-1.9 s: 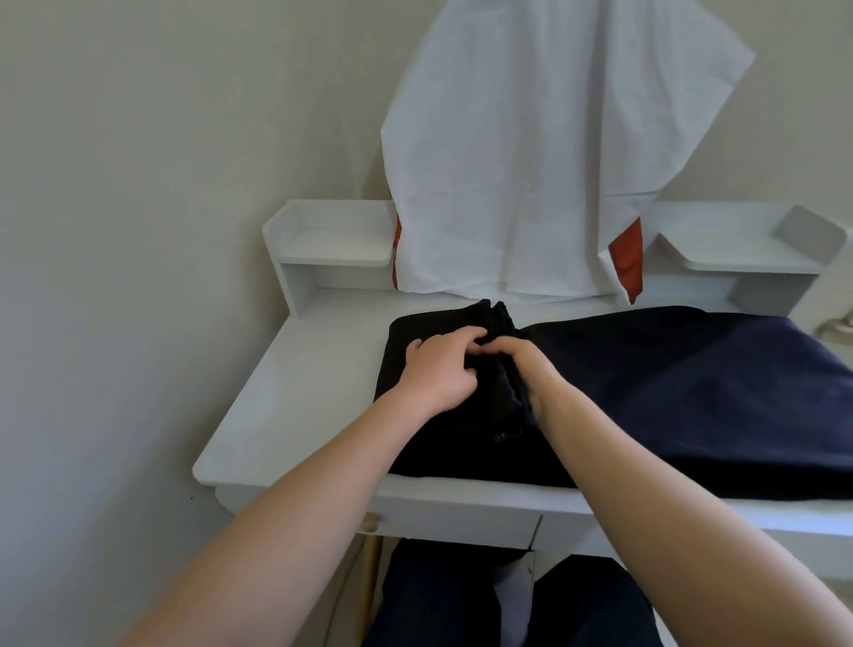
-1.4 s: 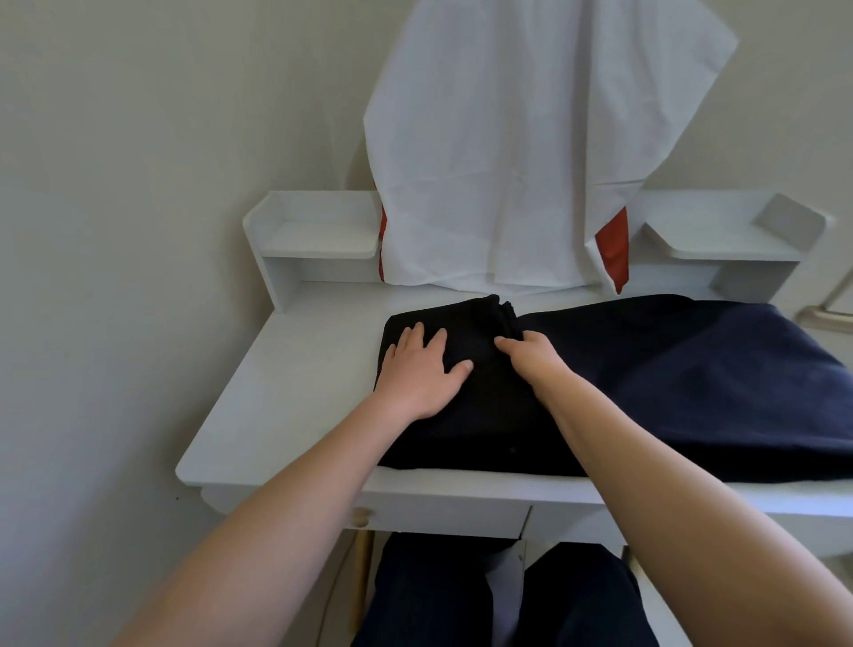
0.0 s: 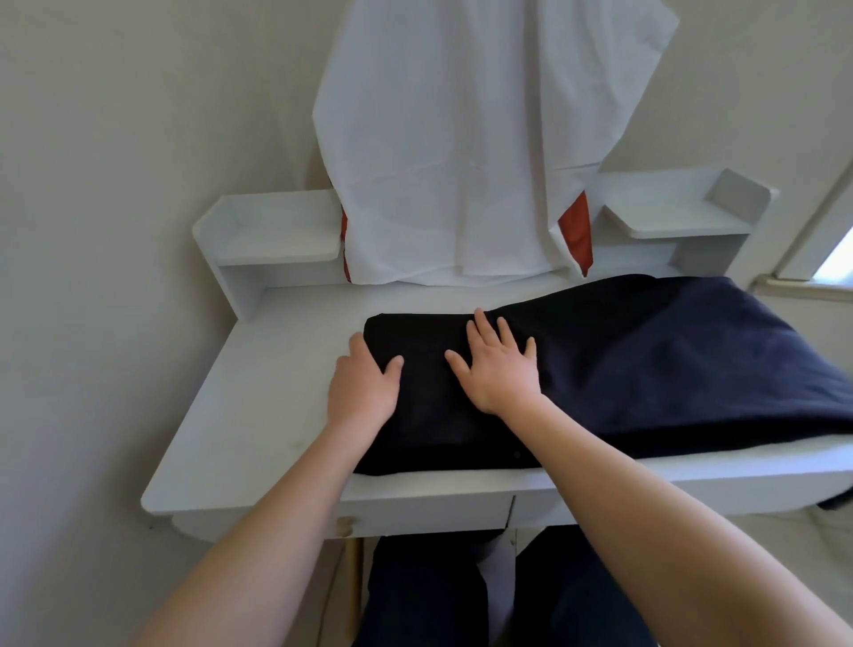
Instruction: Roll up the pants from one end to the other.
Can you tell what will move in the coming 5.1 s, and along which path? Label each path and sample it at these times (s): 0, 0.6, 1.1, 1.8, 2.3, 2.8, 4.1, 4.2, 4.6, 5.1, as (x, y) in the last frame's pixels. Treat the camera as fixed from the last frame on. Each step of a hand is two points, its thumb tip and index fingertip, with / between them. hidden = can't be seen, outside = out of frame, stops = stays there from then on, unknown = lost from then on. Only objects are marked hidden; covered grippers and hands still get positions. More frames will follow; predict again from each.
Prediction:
black pants: (593, 374) (526, 382) (467, 381) (464, 386) (488, 377) (520, 372) (559, 366) stops
left hand: (395, 354)/(361, 338) (300, 353)/(285, 316) (206, 385)/(178, 362) (199, 385)/(170, 367) (282, 298)/(289, 312) (366, 281)/(366, 298) (422, 362)/(389, 320) (421, 364)/(387, 320) (422, 372)/(400, 329) (417, 373)/(401, 338)
right hand: (450, 349)/(472, 318) (358, 357)/(389, 326) (271, 382)/(300, 341) (261, 416)/(298, 372) (304, 381)/(317, 354) (349, 346)/(326, 367) (445, 338)/(461, 314) (439, 343)/(454, 310) (411, 342)/(420, 308) (421, 363)/(433, 333)

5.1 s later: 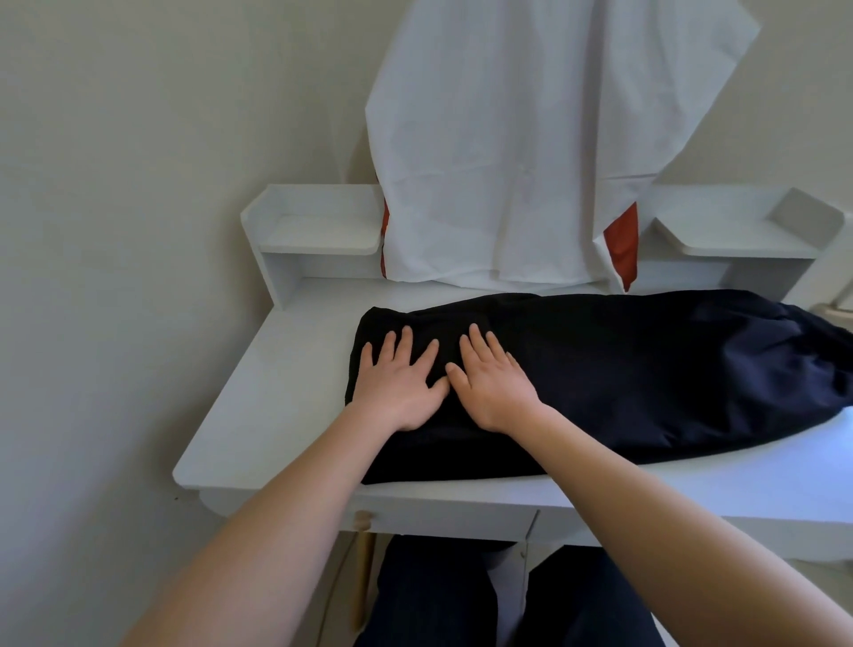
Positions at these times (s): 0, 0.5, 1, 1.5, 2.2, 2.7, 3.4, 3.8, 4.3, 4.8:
black pants: (589, 379) (596, 382) (587, 386) (590, 385) (577, 392) (550, 394) (533, 392) (530, 392) (515, 385) (512, 384)
left hand: (447, 373)/(433, 336) (410, 351)/(395, 327) (369, 356)/(351, 323) (503, 288)/(497, 285) (536, 300)/(506, 292) (515, 286)/(510, 279) (506, 298)/(520, 289) (505, 299)/(518, 291) (613, 331)/(597, 303) (668, 365)/(636, 324)
right hand: (452, 363)/(465, 334) (455, 376)/(469, 340) (422, 369)/(445, 338) (498, 367)/(527, 328) (494, 382)/(522, 341) (521, 385)/(545, 342) (591, 342)/(614, 307) (633, 353)/(669, 325) (732, 347)/(751, 328) (715, 363)/(756, 328)

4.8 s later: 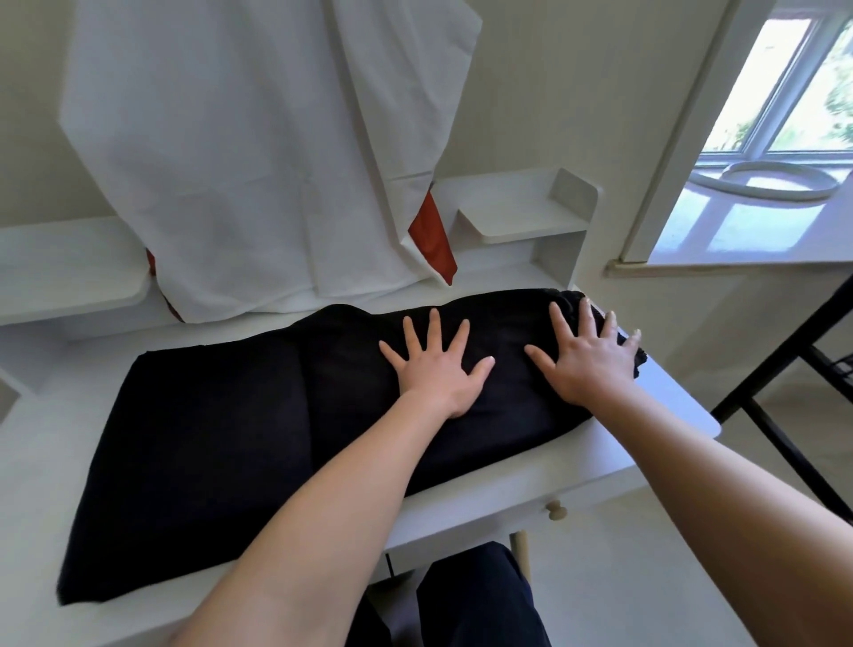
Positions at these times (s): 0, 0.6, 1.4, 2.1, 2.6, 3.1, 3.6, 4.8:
black pants: (353, 411) (376, 408) (403, 399) (431, 391) (453, 382) (451, 383) stops
left hand: (490, 355)/(461, 319) (327, 341)/(334, 315) (163, 413)/(109, 419) (241, 257)/(259, 297) (370, 302)/(330, 295) (399, 359)/(357, 326) (368, 364)/(354, 327) (309, 375)/(278, 345)
right hand: (528, 344)/(556, 302) (374, 354)/(394, 307) (237, 440)/(266, 390) (295, 360)/(273, 363) (387, 308)/(334, 324) (406, 349)/(410, 325) (364, 337)/(373, 304) (387, 392)/(390, 349)

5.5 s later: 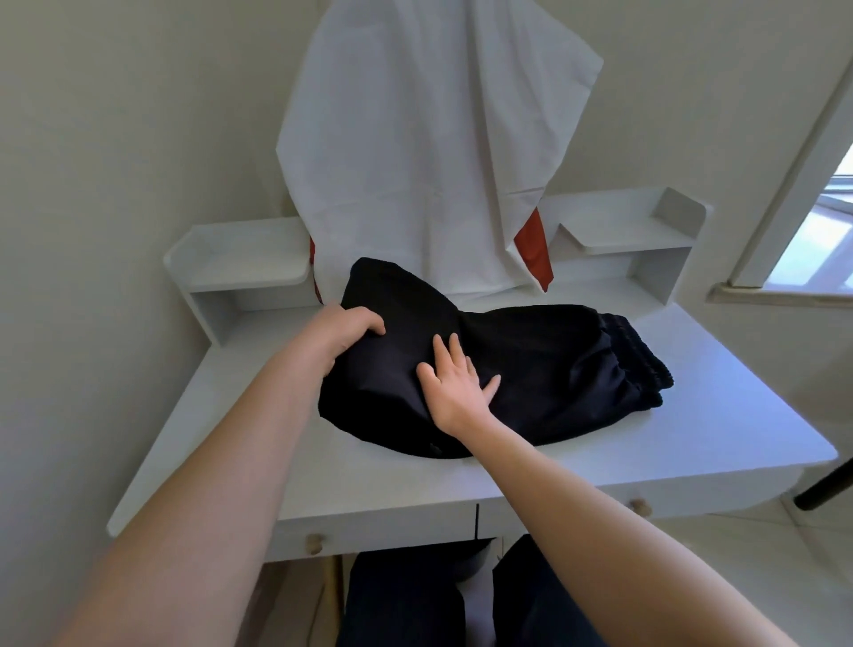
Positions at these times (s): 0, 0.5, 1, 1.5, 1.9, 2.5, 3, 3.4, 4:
black pants: (490, 370) (432, 364) (459, 367) (461, 338) (471, 340) (479, 353) (482, 356) (480, 361) (464, 365)
left hand: (388, 329)/(371, 321) (343, 300)/(331, 277) (426, 287)/(397, 233) (525, 324)/(501, 256) (552, 333)/(522, 298) (493, 346)/(504, 299) (504, 353)/(509, 313) (486, 351)/(466, 317) (464, 349)/(451, 343)
right hand: (423, 364)/(435, 335) (381, 353)/(383, 332) (497, 352)/(517, 334) (511, 364)/(527, 336) (540, 350)/(528, 348) (505, 324)/(509, 294) (503, 335)/(513, 310) (499, 351)/(527, 303) (486, 318)/(449, 293)

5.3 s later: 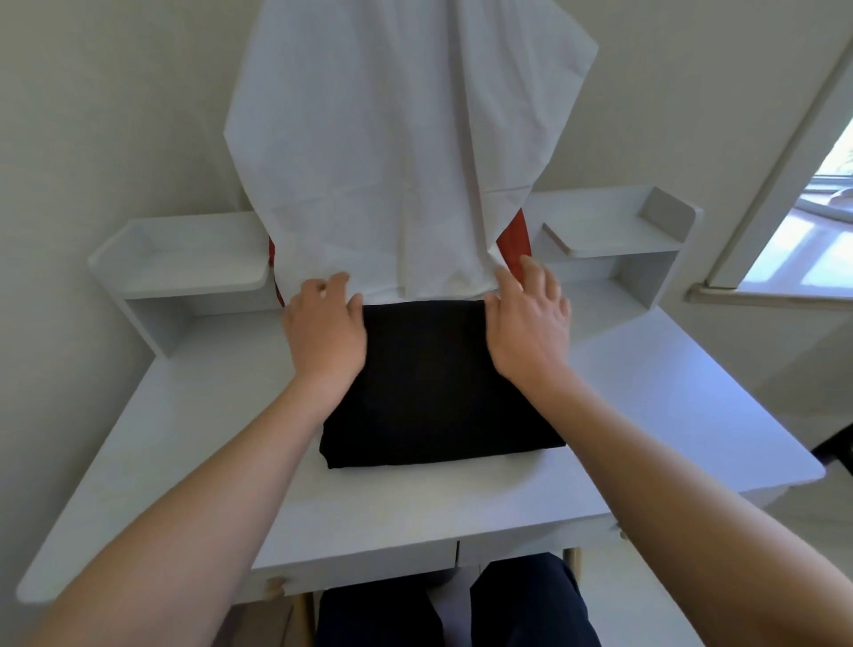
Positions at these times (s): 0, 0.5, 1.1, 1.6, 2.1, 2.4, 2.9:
left hand: (351, 293)/(341, 278) (430, 357)/(407, 313) (427, 352)/(391, 313) (423, 353)/(390, 316) (433, 378)/(423, 336) (421, 378)/(394, 334) (422, 372)/(393, 329)
right hand: (491, 292)/(501, 270) (447, 351)/(476, 307) (458, 344)/(485, 308) (464, 347)/(485, 313) (441, 373)/(443, 332) (460, 369)/(488, 322) (460, 359)/(485, 314)

